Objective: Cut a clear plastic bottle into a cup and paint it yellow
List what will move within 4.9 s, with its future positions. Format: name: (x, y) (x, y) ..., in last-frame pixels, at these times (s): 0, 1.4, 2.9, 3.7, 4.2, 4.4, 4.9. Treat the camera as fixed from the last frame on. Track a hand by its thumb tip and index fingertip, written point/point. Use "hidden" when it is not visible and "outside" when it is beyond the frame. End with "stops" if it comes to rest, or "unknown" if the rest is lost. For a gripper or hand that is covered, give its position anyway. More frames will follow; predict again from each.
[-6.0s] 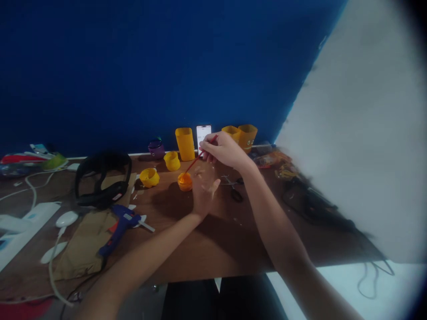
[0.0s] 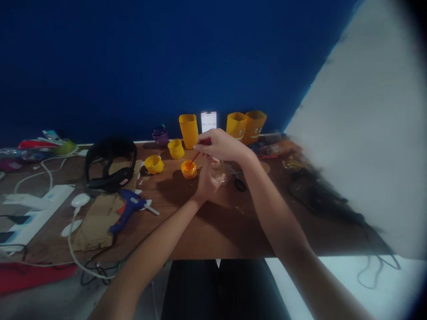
clear plastic bottle cup: (217, 170) (215, 157) (211, 159) (214, 159) (215, 159) stops
red paintbrush: (199, 152) (211, 135) (239, 128) (235, 132) (233, 135) (234, 136) (236, 139)
left hand: (226, 174)/(219, 161) (227, 162)/(218, 152) (223, 160)/(210, 150) (226, 160)/(213, 150) stops
right hand: (197, 148)/(202, 154) (205, 120)/(215, 135) (235, 106)/(245, 131) (226, 116)/(237, 135) (225, 124)/(233, 138) (227, 125)/(237, 137) (230, 130)/(241, 142)

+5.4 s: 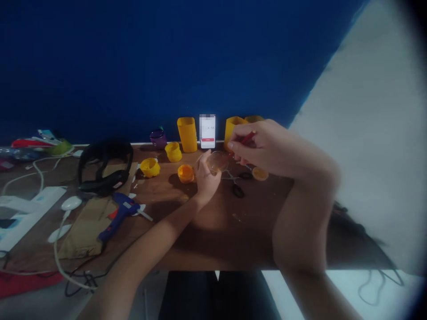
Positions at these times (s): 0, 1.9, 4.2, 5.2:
red paintbrush: (236, 147) (239, 145) (242, 147) (245, 147)
left hand: (216, 169)/(210, 153) (220, 173)/(219, 158) (219, 172)/(216, 159) (221, 173)/(220, 161)
right hand: (231, 145)/(242, 157) (245, 142)/(249, 154) (248, 147)/(256, 159) (251, 145)/(258, 161)

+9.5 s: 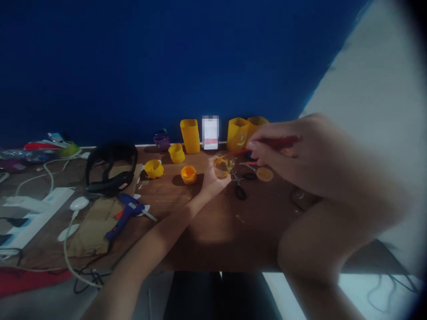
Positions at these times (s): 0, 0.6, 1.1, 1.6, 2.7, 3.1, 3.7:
red paintbrush: (257, 147) (241, 147) (244, 147) (250, 148) (242, 144) stops
right hand: (253, 147)/(251, 158) (234, 151)/(238, 160) (241, 147)/(243, 159) (247, 143)/(250, 159) (238, 145)/(246, 158) (239, 149)/(251, 162) (237, 146)/(243, 160)

